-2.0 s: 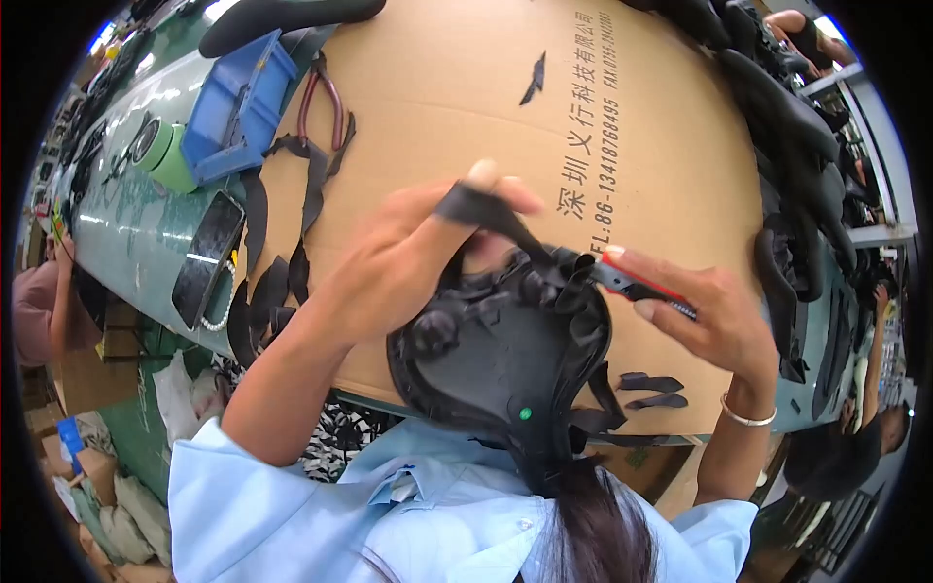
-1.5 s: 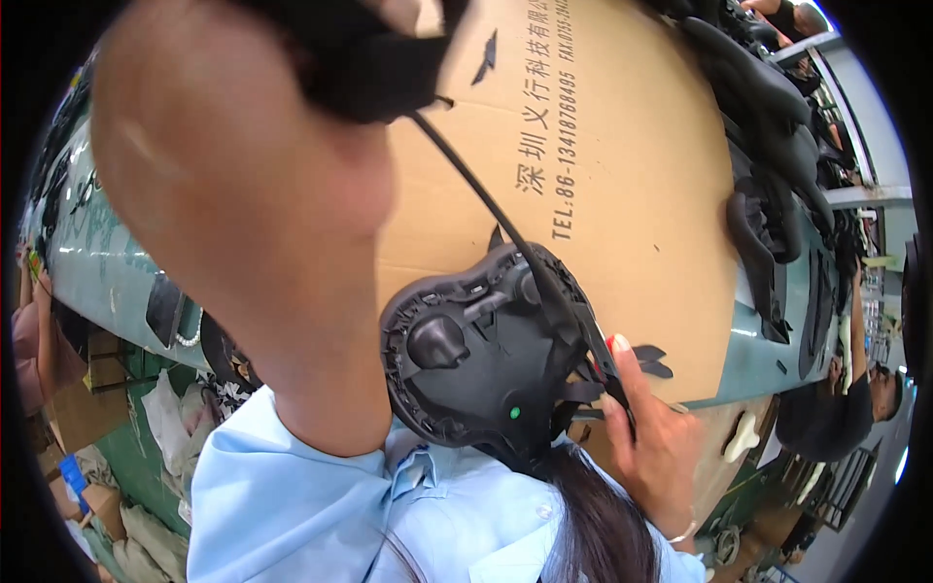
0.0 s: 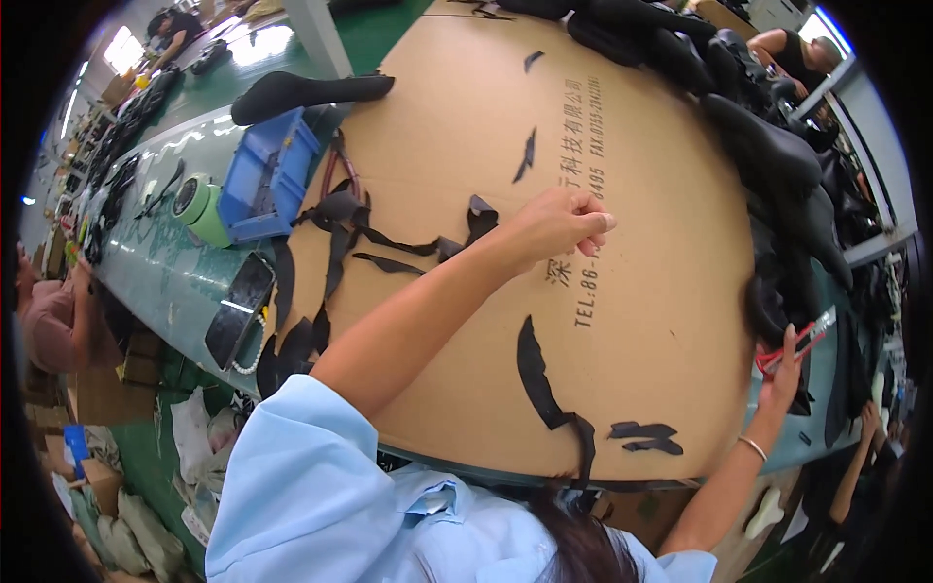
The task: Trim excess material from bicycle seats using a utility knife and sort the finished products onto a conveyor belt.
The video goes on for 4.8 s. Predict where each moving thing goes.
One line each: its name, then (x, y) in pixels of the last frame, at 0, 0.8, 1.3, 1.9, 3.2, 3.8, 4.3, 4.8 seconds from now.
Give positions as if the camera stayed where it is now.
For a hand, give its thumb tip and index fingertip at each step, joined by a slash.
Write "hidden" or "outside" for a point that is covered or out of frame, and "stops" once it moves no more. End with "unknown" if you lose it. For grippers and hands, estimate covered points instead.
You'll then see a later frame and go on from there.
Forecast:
red utility knife: (790, 344) (707, 410) (648, 325) (645, 380) (653, 429) (625, 448) (677, 401) (636, 417)
black bicycle seat: (773, 303) (602, 365) (597, 348) (589, 342) (580, 375) (560, 370) (534, 385) (535, 369)
left hand: (612, 220)/(602, 232) (496, 325)/(507, 305) (601, 332)/(585, 330) (593, 354)/(580, 356) (556, 401)/(566, 383) (558, 382)/(553, 377) (570, 387)/(560, 380) (589, 356)/(577, 352)
right hand: (790, 326)/(793, 320) (655, 433)/(673, 418) (613, 364)/(637, 339) (637, 406)/(658, 356) (639, 451)/(678, 406) (627, 466)/(610, 430) (697, 427)/(661, 394) (638, 437)/(641, 386)

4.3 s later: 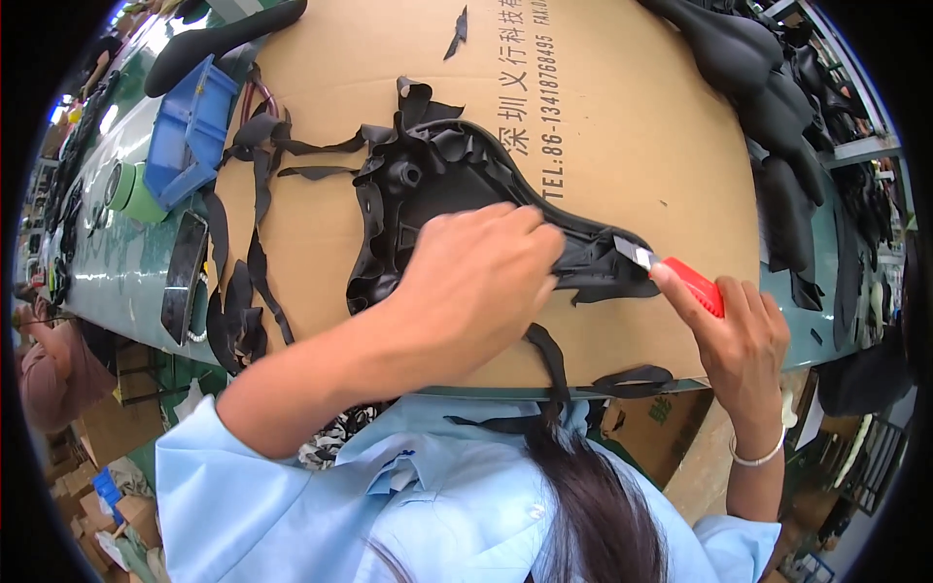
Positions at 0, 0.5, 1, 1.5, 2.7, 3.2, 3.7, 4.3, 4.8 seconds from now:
red utility knife: (685, 280) (640, 302) (598, 335) (580, 354) (589, 324) (561, 334) (580, 223) (548, 229) (549, 223)
black bicycle seat: (459, 211) (462, 225) (461, 231) (459, 239) (392, 259) (386, 266) (384, 222) (401, 202) (386, 184)
black trim strip: hidden hidden hidden hidden hidden hidden (508, 164) (516, 121) (489, 167)
left hand: (550, 267)/(536, 261) (567, 227)/(553, 226) (593, 201)/(576, 210) (585, 165)/(579, 176) (497, 298)/(481, 300) (457, 300)/(455, 315) (508, 134)/(496, 155) (514, 69)/(494, 83) (452, 155)/(444, 139)
right hand: (713, 312)/(665, 270) (645, 326)/(640, 263) (610, 327)/(600, 273) (583, 362)/(586, 289) (598, 357)/(594, 288) (576, 389)/(568, 312) (589, 257)/(573, 188) (549, 259)/(558, 184) (562, 253)/(540, 187)

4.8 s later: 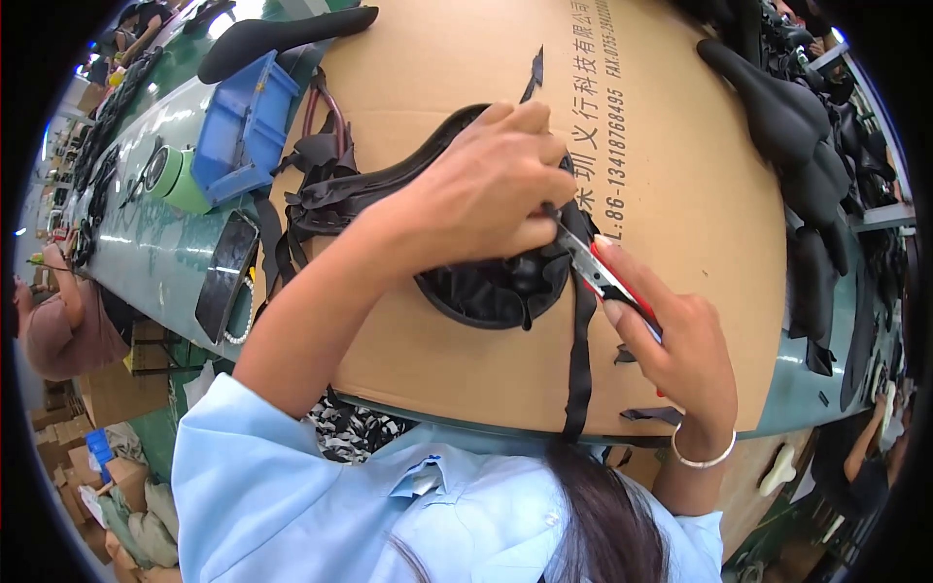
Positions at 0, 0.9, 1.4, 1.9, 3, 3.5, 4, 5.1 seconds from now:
red utility knife: (612, 286) (612, 281) (630, 380) (629, 319) (698, 215) (673, 323) (622, 295) (609, 394)
black bicycle seat: (466, 226) (469, 373) (477, 379) (493, 361) hidden hidden hidden hidden
black bicycle seat: (776, 109) (776, 109) (776, 109) (776, 109) (618, 60) (527, 248) (509, 238) (520, 246)
black trim strip: (558, 216) (516, 181) (470, 167) (400, 103) stops
left hand: (534, 208)/(530, 192) (501, 153)/(497, 216) outside/(258, 40) (471, 226)/(457, 171) (635, 104)/(605, 66) (504, 186)/(486, 166) (566, 271)/(548, 272) (526, 314)/(518, 300)
right hand: (620, 316)/(609, 250) (645, 314)/(600, 250) (645, 425)/(649, 353) (577, 373)/(629, 306) (654, 218)/(666, 157) (640, 345)/(656, 321) (634, 328)/(649, 266) (617, 421)/(623, 376)

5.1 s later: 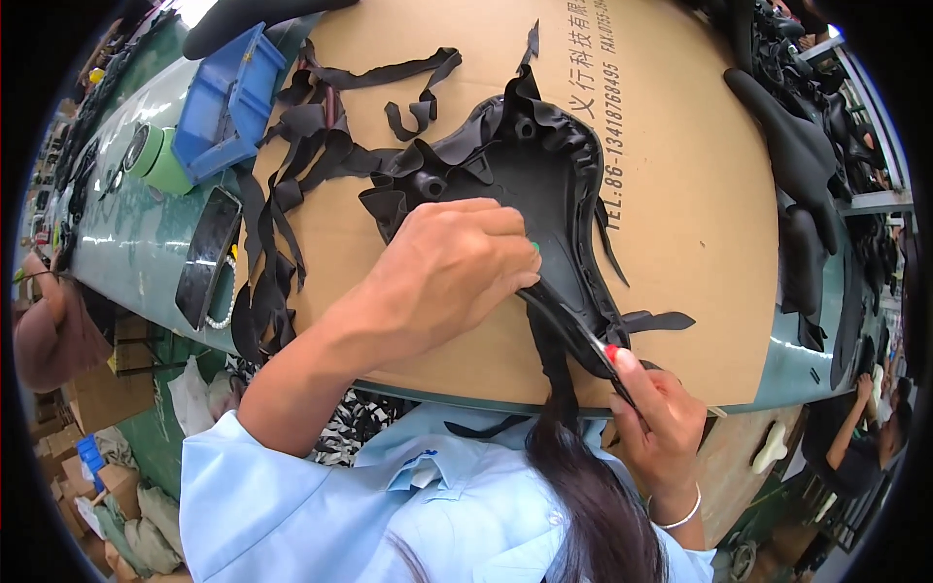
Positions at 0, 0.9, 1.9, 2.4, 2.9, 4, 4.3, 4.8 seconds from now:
red utility knife: (614, 364) (682, 300) (639, 321) (577, 398) (658, 206) (619, 332) (638, 337) (638, 270)
black bicycle seat: (518, 211) (491, 198) (507, 213) (513, 206) (530, 237) (508, 240) (507, 228) (534, 166)
black trim strip: hidden hidden hidden hidden hidden hidden (589, 292) (570, 94)
left hand: (527, 280)/(518, 266) (578, 269)/(564, 261) (603, 216)/(602, 210) (610, 112)/(610, 116) (449, 208)/(442, 184) (564, 282)/(554, 290) (566, 259)/(558, 261) (588, 2)/(583, 37)
right hand: (621, 394)/(629, 344) (719, 332)/(675, 306) (652, 313)/(647, 262) (587, 419)/(564, 339) (631, 228)/(638, 202) (638, 386)/(641, 313) (642, 374)/(658, 309) (636, 290)/(655, 225)

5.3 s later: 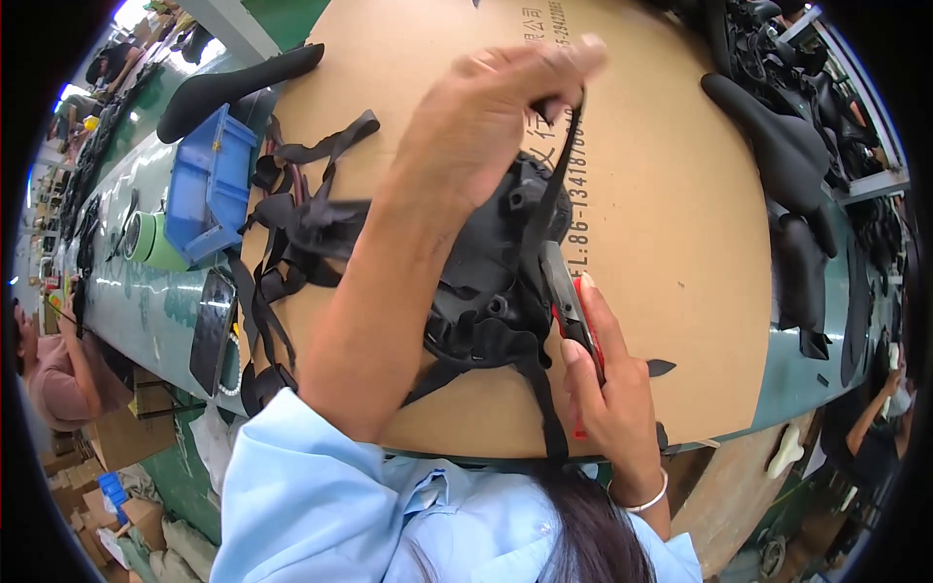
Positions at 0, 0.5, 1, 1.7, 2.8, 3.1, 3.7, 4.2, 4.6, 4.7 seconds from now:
red utility knife: (574, 321) (593, 313) (586, 352) (627, 371) (631, 430) (646, 353) (768, 151) (736, 180) (673, 335) (665, 346)
black bicycle seat: (466, 262) (444, 250) (452, 232) (482, 430) (524, 426) (518, 410) hidden hidden hidden hidden
black bicycle seat: (780, 150) (780, 150) (780, 150) (780, 150) (780, 150) (780, 150) (771, 145) (712, 137) (523, 298) (541, 305)
black trim strip: (558, 168) (536, 246) (517, 190) (511, 298) (201, 410) (229, 382) (295, 324) stops
left hand: (568, 67)/(569, 87) (519, 241)/(514, 225) (486, 144)/(486, 142) (550, 233)/(507, 272) (144, 408)/(154, 415) (422, 382)/(410, 340) (532, 77)/(535, 93) (520, 103)/(531, 112) (474, 232)/(477, 183) (534, 261)/(514, 248)
right hand: (577, 345)/(596, 279) (605, 342)/(589, 280) (588, 376)/(604, 314) (640, 397)/(611, 331) (632, 482)/(643, 418) (591, 411)/(648, 331) (754, 133)/(760, 131) (706, 196)/(716, 163) (639, 362)/(655, 337) (633, 369)/(650, 344)

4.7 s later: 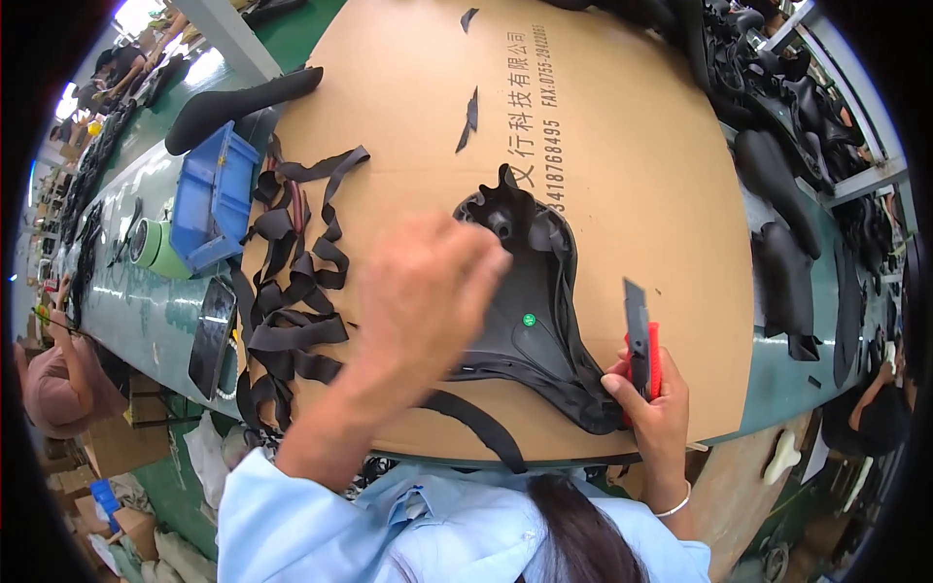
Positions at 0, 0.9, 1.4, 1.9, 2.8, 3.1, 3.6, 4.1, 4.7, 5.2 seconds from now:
red utility knife: (641, 350) (596, 378) (606, 461) (539, 361) (595, 427) (643, 422) (584, 422) (619, 452) (573, 326) (532, 340)
black bicycle seat: (518, 313) (477, 304) (499, 333) (476, 326) (487, 333) (473, 328) (459, 348) (440, 358) (399, 362) (390, 362)
left hand: (506, 270)/(487, 259) (537, 351)/(517, 356) (483, 316)/(483, 312) (477, 397)/(465, 383) (503, 361)/(504, 356) (508, 353)/(507, 348) (543, 331)/(533, 325) (554, 311)/(544, 302) (487, 345)/(459, 348) (486, 354)/(474, 371)
right hand: (610, 373)/(626, 348) (608, 407)/(609, 351) (606, 482)/(625, 436) (539, 396)/(556, 356) (600, 447)/(568, 409) (662, 443)/(624, 408) (593, 416)/(583, 366) (613, 465)/(608, 407) (542, 369)/(566, 317) (590, 372)/(543, 315)

